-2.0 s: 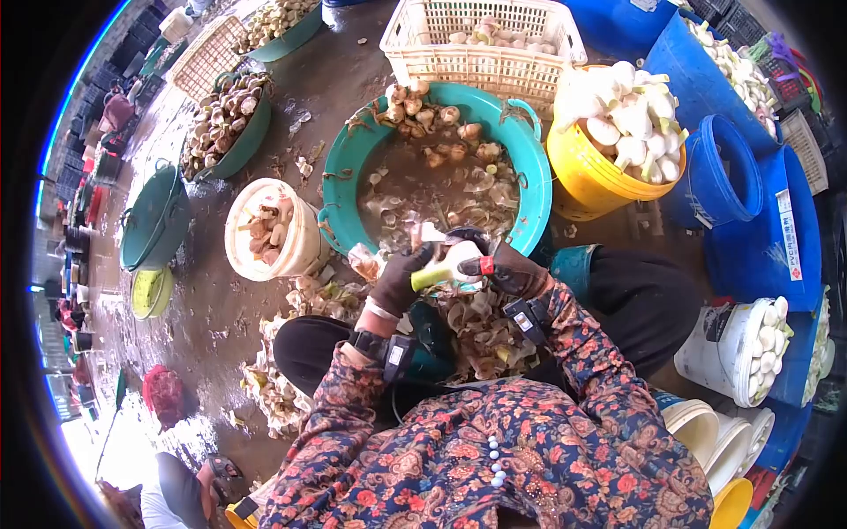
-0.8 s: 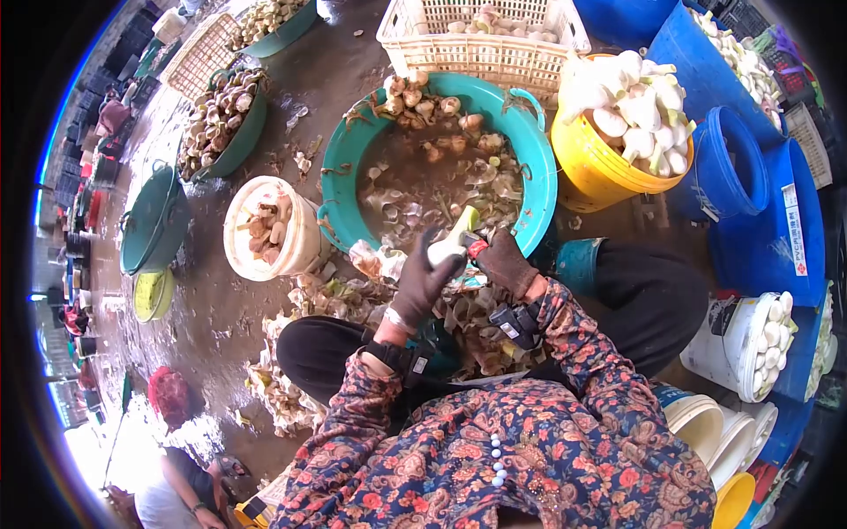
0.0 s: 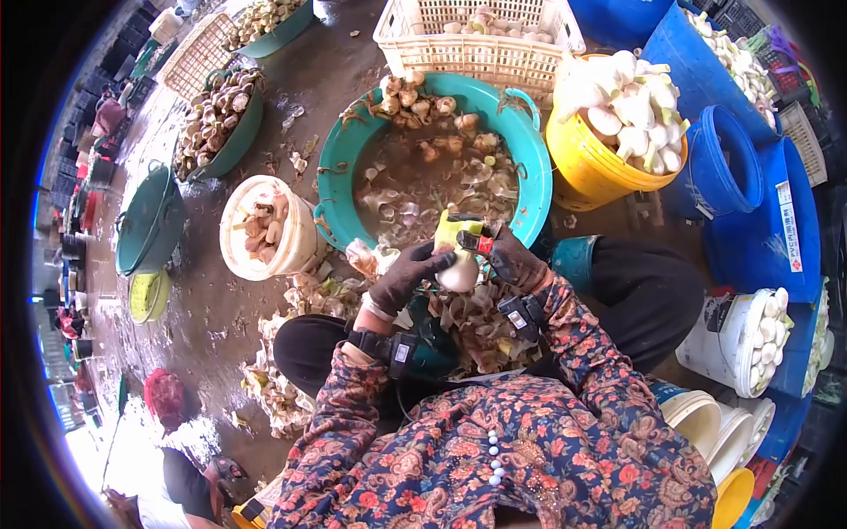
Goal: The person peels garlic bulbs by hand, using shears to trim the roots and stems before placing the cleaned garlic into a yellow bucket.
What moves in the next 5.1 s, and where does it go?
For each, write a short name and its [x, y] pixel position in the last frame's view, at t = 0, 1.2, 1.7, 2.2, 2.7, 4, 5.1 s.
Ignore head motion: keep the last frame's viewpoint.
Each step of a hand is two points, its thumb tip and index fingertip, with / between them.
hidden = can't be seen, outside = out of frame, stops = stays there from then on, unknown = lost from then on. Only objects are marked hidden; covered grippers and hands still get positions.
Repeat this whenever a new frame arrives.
large garlic bulb with green stem: [457, 264] [467, 253] [491, 237] [481, 250] [485, 233] hidden hidden
red-handled shears: [478, 242] [495, 221] [515, 208] [480, 218] [516, 200] [592, 103] [455, 230]
left hand: [448, 255]/[452, 241] [442, 249]/[446, 243] [426, 345]/[434, 318] [467, 263]/[464, 248] [455, 316]/[449, 295] [424, 208]/[409, 199] [432, 218]/[431, 201]
right hand: [461, 236]/[449, 225] [485, 210]/[471, 217] [509, 202]/[485, 217] [469, 211]/[479, 228] [518, 188]/[483, 210] [581, 90]/[599, 81] [446, 223]/[447, 228]

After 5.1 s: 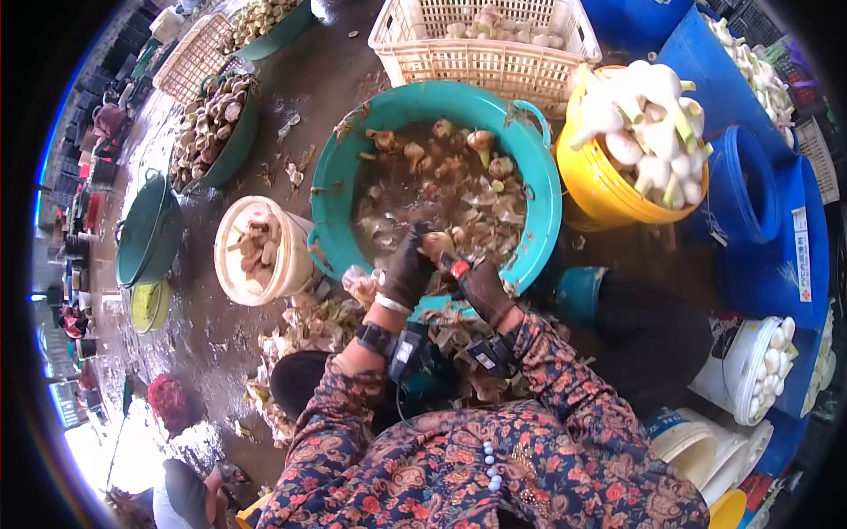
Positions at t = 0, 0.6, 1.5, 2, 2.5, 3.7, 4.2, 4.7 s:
red-handled shears: [455, 266] [466, 312] [475, 309] [485, 327] [467, 342] [479, 312] hidden hidden
small garlic bulb: [435, 246] [434, 324] [446, 326] [454, 316] [446, 299] [481, 290] [460, 312] [474, 306]
strip of garlic peel: hidden hidden hidden hidden hidden hidden [466, 346] [444, 435]
left hand: [432, 249]/[430, 230] [463, 338]/[427, 301] [457, 335]/[445, 304] [409, 313]/[407, 304] [419, 315]/[428, 320] [459, 386]/[460, 364] [465, 372]/[463, 364] [406, 403]/[401, 398]
right hand: [446, 260]/[447, 263] [456, 307]/[461, 305] [459, 310]/[457, 313] [472, 324]/[456, 299] [457, 326]/[446, 305] [484, 296]/[472, 286] [464, 302]/[451, 300] [493, 285]/[468, 294]

